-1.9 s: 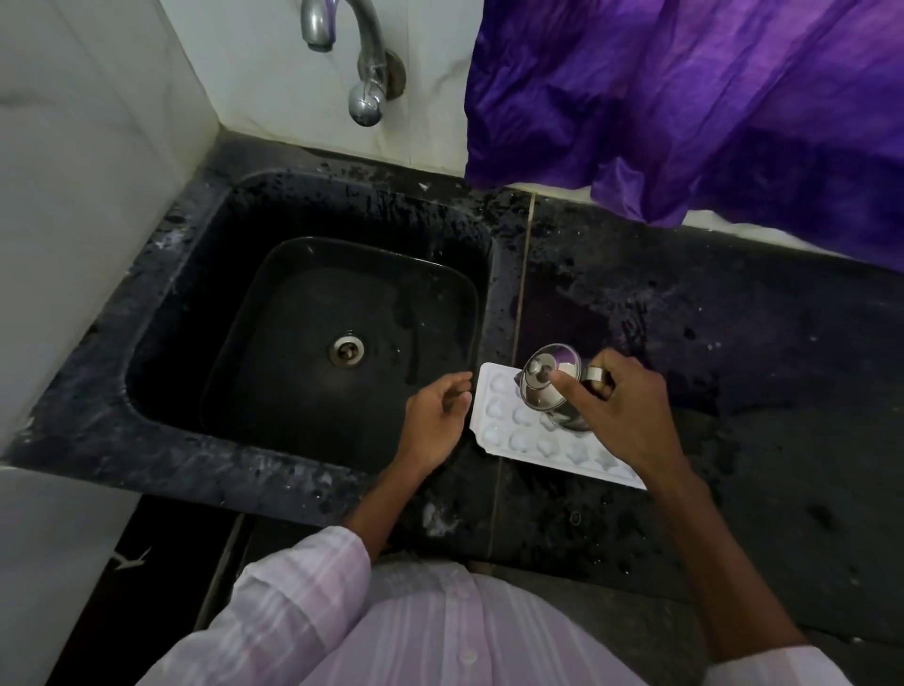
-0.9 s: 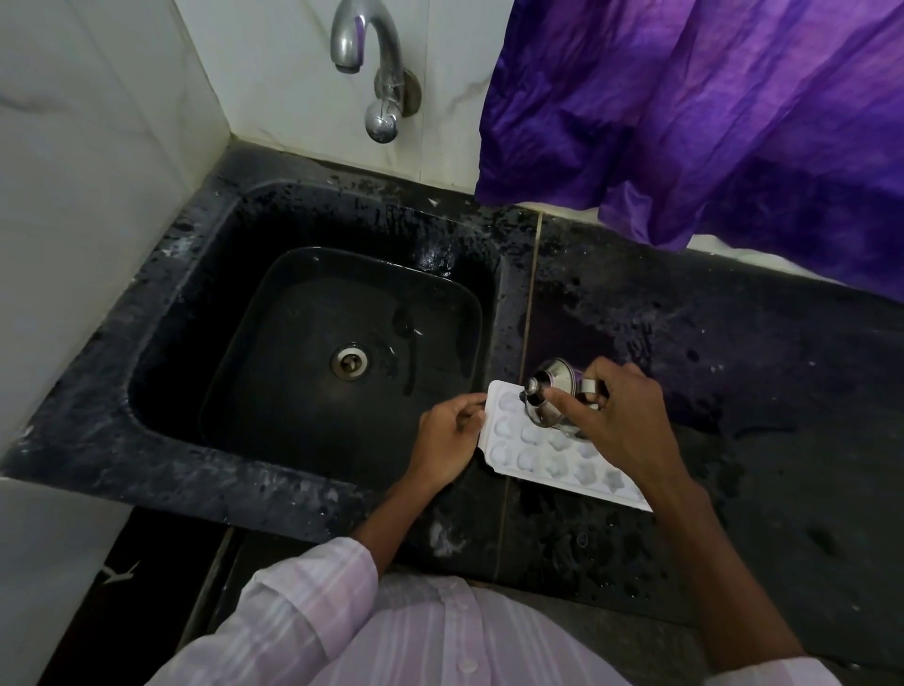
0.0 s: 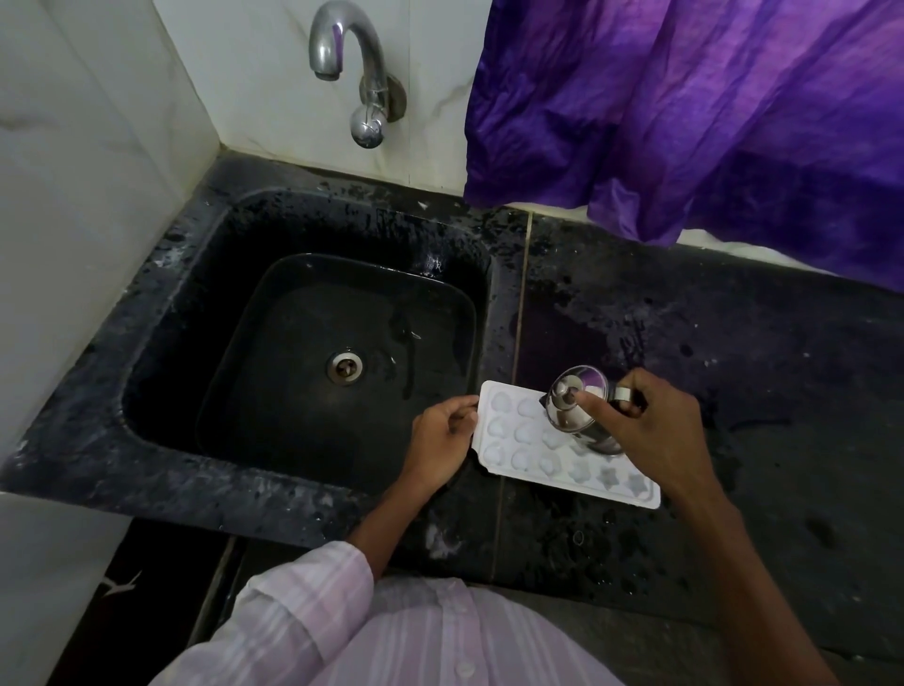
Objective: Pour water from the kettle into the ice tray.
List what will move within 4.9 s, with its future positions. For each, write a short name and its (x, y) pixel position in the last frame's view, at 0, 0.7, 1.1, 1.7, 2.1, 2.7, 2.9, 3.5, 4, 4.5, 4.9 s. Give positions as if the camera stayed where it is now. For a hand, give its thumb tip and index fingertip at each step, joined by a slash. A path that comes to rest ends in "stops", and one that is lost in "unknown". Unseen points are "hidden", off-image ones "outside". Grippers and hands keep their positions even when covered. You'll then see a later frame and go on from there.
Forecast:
small steel kettle with lid: (583, 406) (588, 404) (587, 405) (617, 413) (616, 412) (616, 411) (617, 411) (640, 420) (646, 421) (646, 424) (654, 427)
right hand: (580, 396)/(626, 414) (578, 409)/(626, 419) (578, 409)/(626, 418) (613, 402)/(658, 424) (606, 412)/(656, 426) (607, 415)/(656, 426) (608, 415)/(657, 427) (636, 411)/(682, 434) (635, 422)/(683, 435) (638, 427)/(685, 439) (646, 424)/(694, 441)

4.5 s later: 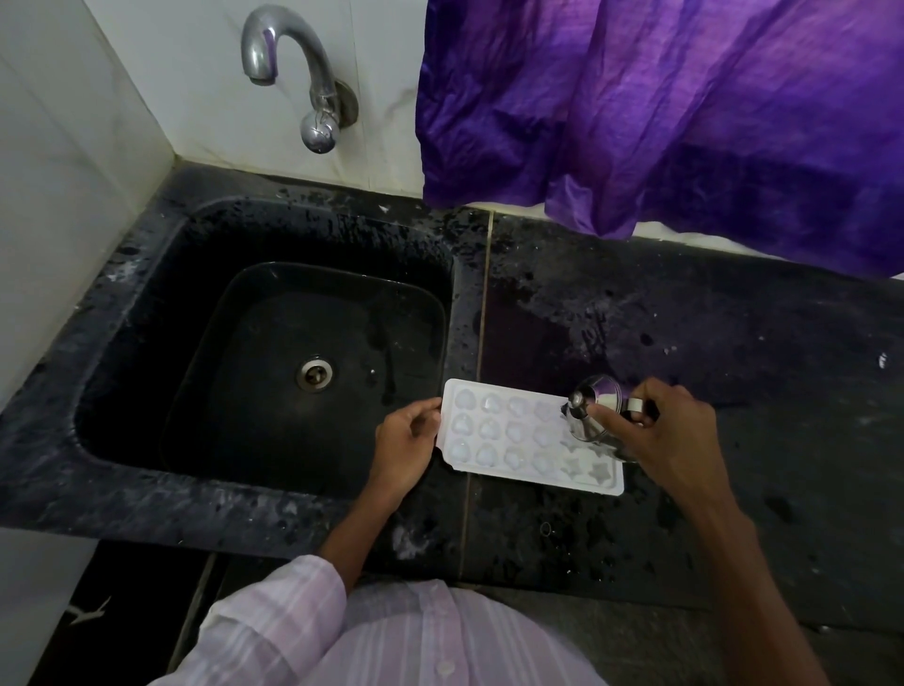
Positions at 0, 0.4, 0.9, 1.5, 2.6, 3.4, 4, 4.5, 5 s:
small steel kettle with lid: (600, 412) (607, 414) (629, 415) (637, 417) (657, 427) (659, 438) (661, 449) (658, 451) (626, 445)
right hand: (593, 415)/(637, 423) (600, 412)/(645, 425) (617, 416)/(665, 428) (625, 417)/(674, 429) (649, 429)/(694, 442) (649, 443)/(700, 457) (650, 454)/(705, 469) (645, 457)/(699, 472) (615, 451)/(666, 463)

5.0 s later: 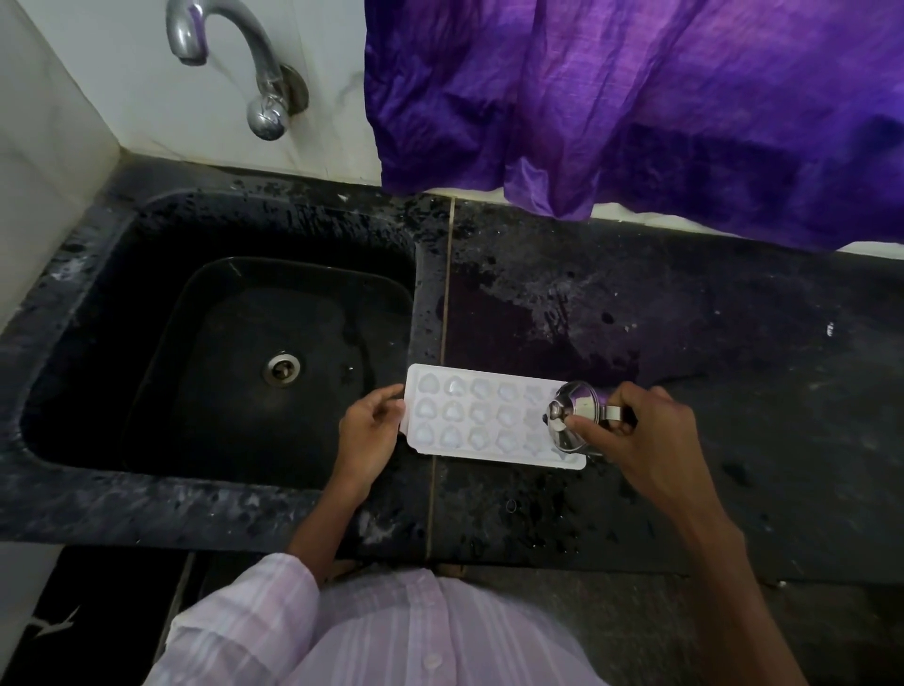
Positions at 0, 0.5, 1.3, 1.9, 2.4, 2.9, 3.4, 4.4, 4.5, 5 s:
small steel kettle with lid: (581, 417) (558, 411) (531, 404) (517, 402) (516, 399) (495, 396) (488, 396) (484, 389) (477, 388) (457, 382)
right hand: (570, 424)/(618, 431) (547, 418)/(593, 425) (518, 414)/(566, 417) (507, 412)/(548, 413) (505, 412)/(547, 411) (481, 411)/(523, 407) (476, 412)/(514, 407) (470, 405)/(513, 400) (464, 405)/(508, 399) (445, 403)/(479, 392)

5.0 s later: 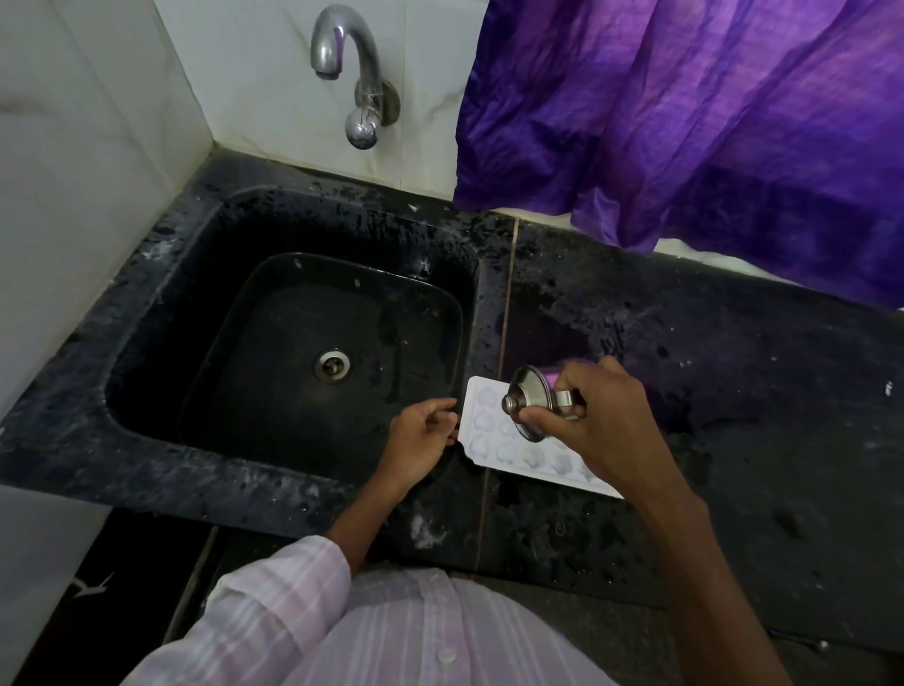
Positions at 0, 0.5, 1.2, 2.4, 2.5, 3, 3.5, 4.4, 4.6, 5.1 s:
small steel kettle with lid: (540, 400) (536, 401) (533, 412) (538, 426) (538, 426) (547, 427) (570, 432) (568, 434) (569, 433) (586, 431)
right hand: (523, 419)/(566, 413) (521, 421)/(559, 413) (518, 433)/(556, 425) (519, 455)/(555, 449) (520, 456)/(556, 451) (527, 458)/(567, 453) (549, 461)/(590, 457) (548, 471)/(589, 467) (549, 472)/(589, 470) (566, 473)/(610, 470)

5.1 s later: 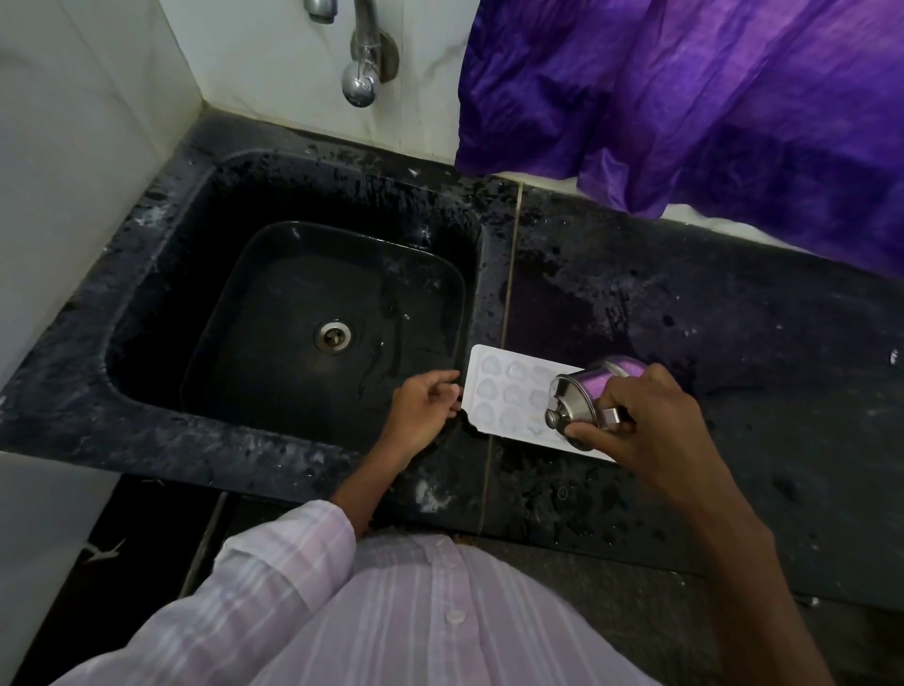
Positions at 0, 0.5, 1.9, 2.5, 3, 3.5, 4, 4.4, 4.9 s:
small steel kettle with lid: (592, 396) (600, 400) (603, 398) (628, 407) (645, 409) (643, 410) (645, 407) (648, 407) (677, 413)
right hand: (571, 438)/(616, 434) (583, 446)/(623, 439) (582, 445)/(623, 439) (606, 452)/(651, 448) (622, 456)/(670, 452) (617, 456)/(664, 453) (621, 458)/(667, 457) (620, 457)/(671, 454) (652, 461)/(701, 460)

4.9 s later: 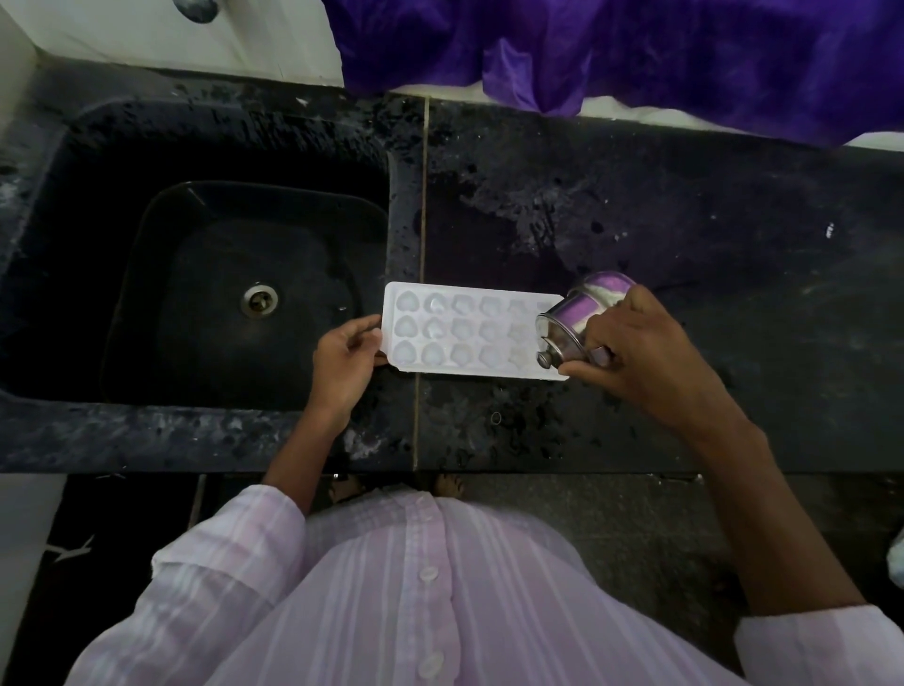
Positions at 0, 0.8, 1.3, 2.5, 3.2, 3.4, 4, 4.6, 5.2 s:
small steel kettle with lid: (582, 317) (575, 316) (594, 302) (597, 316) (591, 321) (591, 319) (597, 321) (596, 318) (587, 307)
left hand: (374, 333)/(382, 318) (372, 332)/(379, 317) (372, 331)/(377, 317) (375, 331)/(382, 317) (374, 335)/(377, 320) (375, 335)/(376, 320) (384, 339)/(379, 322) (384, 339)/(377, 322) (372, 314)/(378, 303)
right hand: (565, 370)/(606, 360) (556, 366)/(597, 360) (575, 355)/(604, 351) (578, 373)/(622, 360) (577, 378)/(615, 363) (575, 376)/(614, 360) (581, 379)/(620, 358) (581, 371)/(619, 355) (596, 299)/(630, 317)

